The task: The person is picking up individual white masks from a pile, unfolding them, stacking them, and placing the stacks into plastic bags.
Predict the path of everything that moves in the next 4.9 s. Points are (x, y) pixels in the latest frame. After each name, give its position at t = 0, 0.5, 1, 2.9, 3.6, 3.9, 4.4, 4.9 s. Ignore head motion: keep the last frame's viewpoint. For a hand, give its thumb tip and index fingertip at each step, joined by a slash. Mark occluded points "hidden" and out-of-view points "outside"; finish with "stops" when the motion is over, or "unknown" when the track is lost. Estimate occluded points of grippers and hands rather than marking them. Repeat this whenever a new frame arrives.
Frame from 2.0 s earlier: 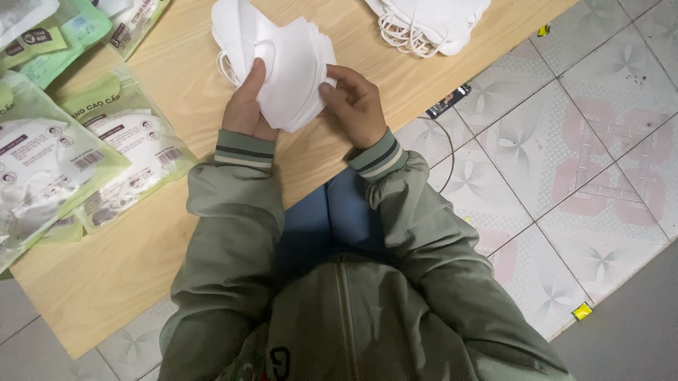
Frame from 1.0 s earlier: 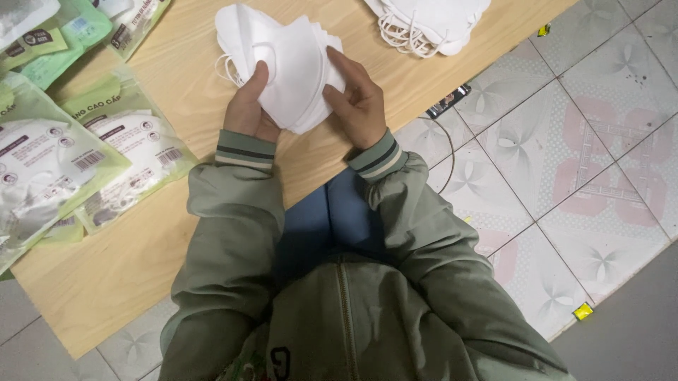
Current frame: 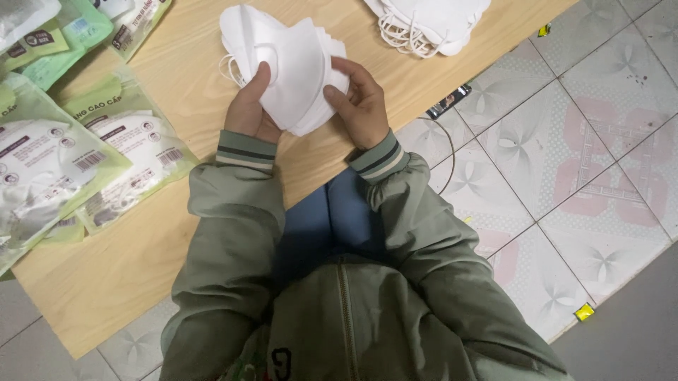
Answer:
bunch of white masks: (284, 68) (285, 68) (277, 56) (270, 23) (265, 24) (185, 6) (347, 23) (376, 18)
clear 9A MASK plastic bag with red lettering: hidden hidden hidden hidden hidden outside (303, 18) (259, 31)
left hand: (264, 61)/(289, 58) (266, 62)/(291, 60) (287, 70)/(280, 56) (282, 38)/(262, 15) (277, 34)/(262, 18) (233, 15)/(187, 15) (347, 68)/(327, 38) (332, 32)/outside
right hand: (327, 88)/(331, 59) (326, 90)/(330, 56) (326, 86)/(357, 38) outside unknown

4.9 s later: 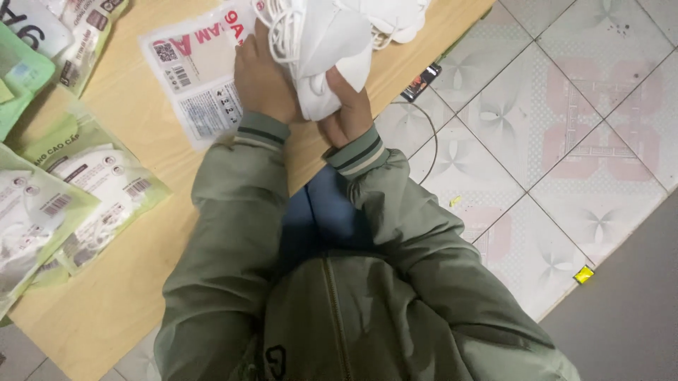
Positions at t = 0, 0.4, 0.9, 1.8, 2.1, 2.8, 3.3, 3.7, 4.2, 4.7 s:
bunch of white masks: (323, 51) (307, 55) (265, 80) (275, 94) (272, 93) (261, 69) (261, 50) (241, 62) hidden hidden
clear 9A MASK plastic bag with red lettering: (210, 74) (215, 68) (203, 90) (187, 64) (197, 57) (216, 55) (245, 52) (245, 68) (107, 84) (109, 88)
left hand: (287, 61)/(261, 20) (253, 85)/(251, 100) (260, 92)/(252, 106) (225, 86)/(225, 58) (229, 83)/(227, 57) (268, 97)/(274, 69) (298, 113)/(307, 92) (192, 68)/(121, 59) (96, 95)/(112, 86) (116, 87)/(181, 69)
right hand: (330, 68)/(328, 35) (317, 76)/(314, 39) (286, 87)/(280, 63) (289, 99)/(282, 81) (295, 93)/(282, 58) (271, 89)/(269, 75) (273, 88)/(271, 79) (295, 79)/(291, 65) (257, 77)/(253, 79) (258, 84)/(255, 85)

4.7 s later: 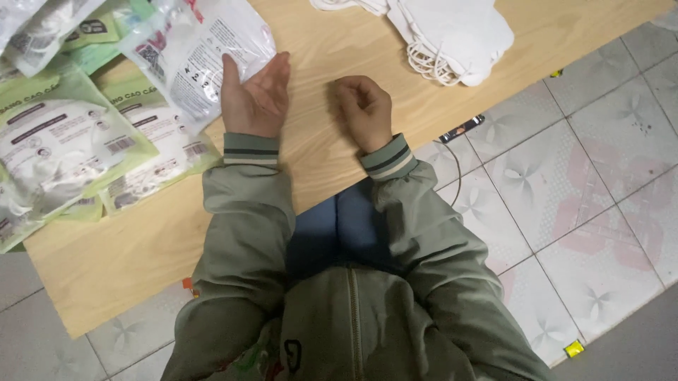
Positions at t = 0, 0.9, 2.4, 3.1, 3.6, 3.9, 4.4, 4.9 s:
clear 9A MASK plastic bag with red lettering: (199, 55) (346, 23) (164, 114) stops
stack of white masks: hidden hidden hidden (452, 27) (355, 69) (351, 86) (356, 91) (344, 92)
white mask: hidden hidden hidden hidden (434, 45) (428, 46) (407, 43) (348, 87)
left hand: (222, 54)/(273, 55) (362, 71)/(361, 62) (246, 47)/(238, 39) (327, 65)/(332, 68) (339, 76)/(344, 64) (321, 78)/(319, 60) (326, 59)/(335, 69) (319, 78)/(311, 55)
right hand: (342, 85)/(338, 85) (393, 6)/outside (420, 35)/(429, 9) (430, 61)/(432, 52) (346, 95)/(356, 100) (413, 75)/(432, 50) (403, 87)/(405, 65) (411, 78)/(421, 69)

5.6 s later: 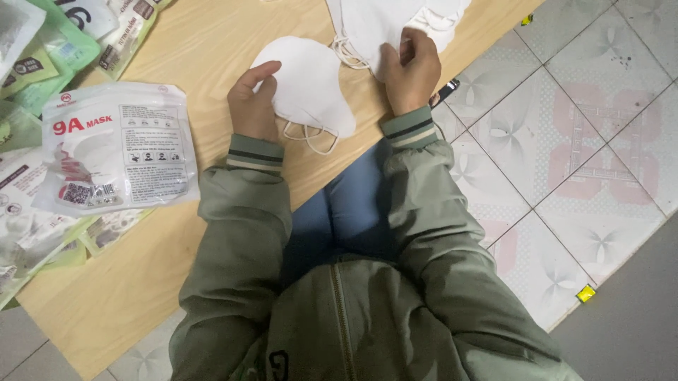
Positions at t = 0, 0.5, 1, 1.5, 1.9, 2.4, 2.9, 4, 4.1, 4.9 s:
stack of white masks: (304, 85) (293, 88) (277, 72) (273, 74) (274, 79) (274, 80) (281, 81) (287, 89) (288, 89) (284, 83)
white mask: (376, 30) (311, 47) (276, 67) hidden hidden hidden hidden hidden hidden hidden
white mask: hidden hidden (350, 33) (272, 71) (273, 76) hidden hidden hidden hidden hidden
white mask: hidden hidden hidden (352, 17) (348, 20) (274, 77) (281, 78) hidden hidden hidden
white mask: hidden hidden hidden hidden hidden hidden hidden outside outside (286, 67)
left hand: (272, 78)/(276, 63) (232, 49)/(266, 50) (232, 61)/(246, 55) (236, 70)/(222, 54) (238, 69)/(243, 59) (241, 72)/(239, 59) (243, 73)/(245, 56) (250, 76)/(253, 60) (251, 77)/(254, 61) (247, 65)/(257, 56)
right hand: (390, 47)/(401, 33) (351, 69)/(355, 61) (369, 60)/(376, 49) (365, 46)/(376, 36) (364, 35)/(364, 31) (344, 60)/(340, 53) (441, 5)/(440, 10) (439, 4)/outside (442, 3)/(443, 7) (301, 113)/(302, 107)

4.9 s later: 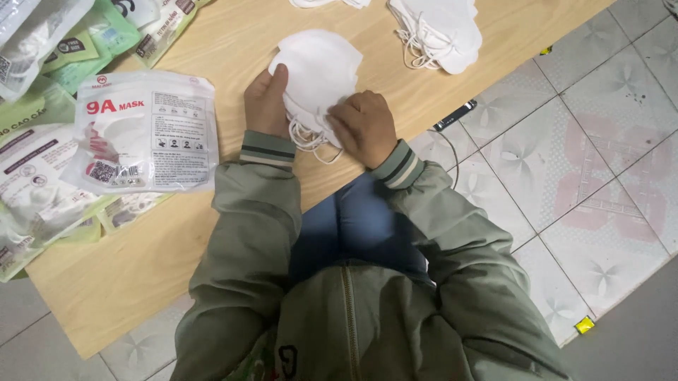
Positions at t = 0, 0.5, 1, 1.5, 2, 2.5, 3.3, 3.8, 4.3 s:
white mask: (320, 72) (326, 85) hidden hidden hidden hidden hidden hidden hidden
white mask: hidden (365, 44) (317, 88) (317, 91) (319, 91) hidden hidden hidden hidden
white mask: hidden hidden hidden (435, 18) (375, 24) (315, 84) hidden hidden hidden
white mask: hidden hidden hidden hidden hidden (433, 12) (321, 84) (320, 88) hidden
white mask: hidden hidden hidden hidden hidden hidden (445, 24) (435, 15) (332, 68)
left hand: (283, 66)/(292, 59) (286, 68)/(295, 65) (266, 58)/(299, 69) (289, 75)/(294, 61) (282, 59)/(292, 61) (284, 78)/(268, 45) (283, 58)/(292, 60) (290, 75)/(294, 59) (287, 52)/(298, 60)
right hand: (329, 117)/(330, 111) (395, 57)/(392, 55) (355, 69)/(351, 65) (448, 35)/(447, 24) (388, 49)/(387, 53) (433, 46)/(431, 38) (345, 111)/(338, 102) (450, 42)/(451, 45) (357, 95)/(352, 94)

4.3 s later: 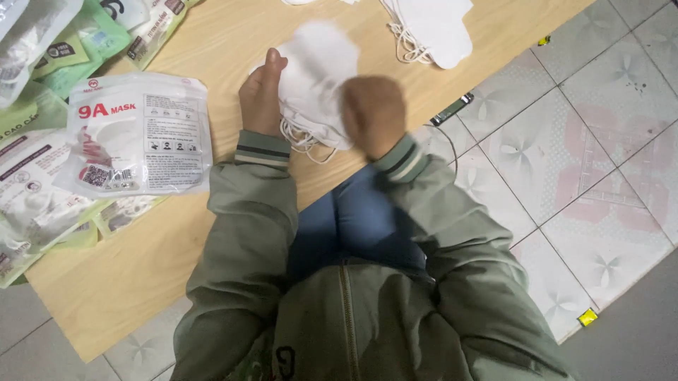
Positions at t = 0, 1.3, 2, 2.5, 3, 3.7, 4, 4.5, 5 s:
white mask: (318, 69) (324, 87) hidden hidden hidden hidden hidden hidden hidden
white mask: hidden (393, 49) (380, 53) (329, 71) (332, 63) (317, 88) (316, 89) hidden hidden
white mask: hidden hidden hidden (413, 52) (413, 52) (413, 52) (392, 47) (344, 63) (329, 86)
white mask: hidden hidden hidden (457, 44) (457, 44) (457, 44) (457, 44) (457, 44) (427, 32)
left hand: (275, 53)/(288, 60) (283, 80)/(287, 65) (284, 81)/(288, 66) (278, 57)/(294, 66) (278, 60)/(296, 65) (283, 69)/(287, 70) (281, 70)/(274, 81) (261, 52)/(293, 61) (283, 69)/(286, 60)
right hand: (348, 94)/(343, 94) (401, 71)/(425, 49) (411, 59)/(407, 56) (360, 90)/(358, 85) (371, 87)/(374, 74) (397, 77)/(401, 66) (393, 78)/(407, 70) (352, 94)/(348, 93) (425, 46)/(432, 26)

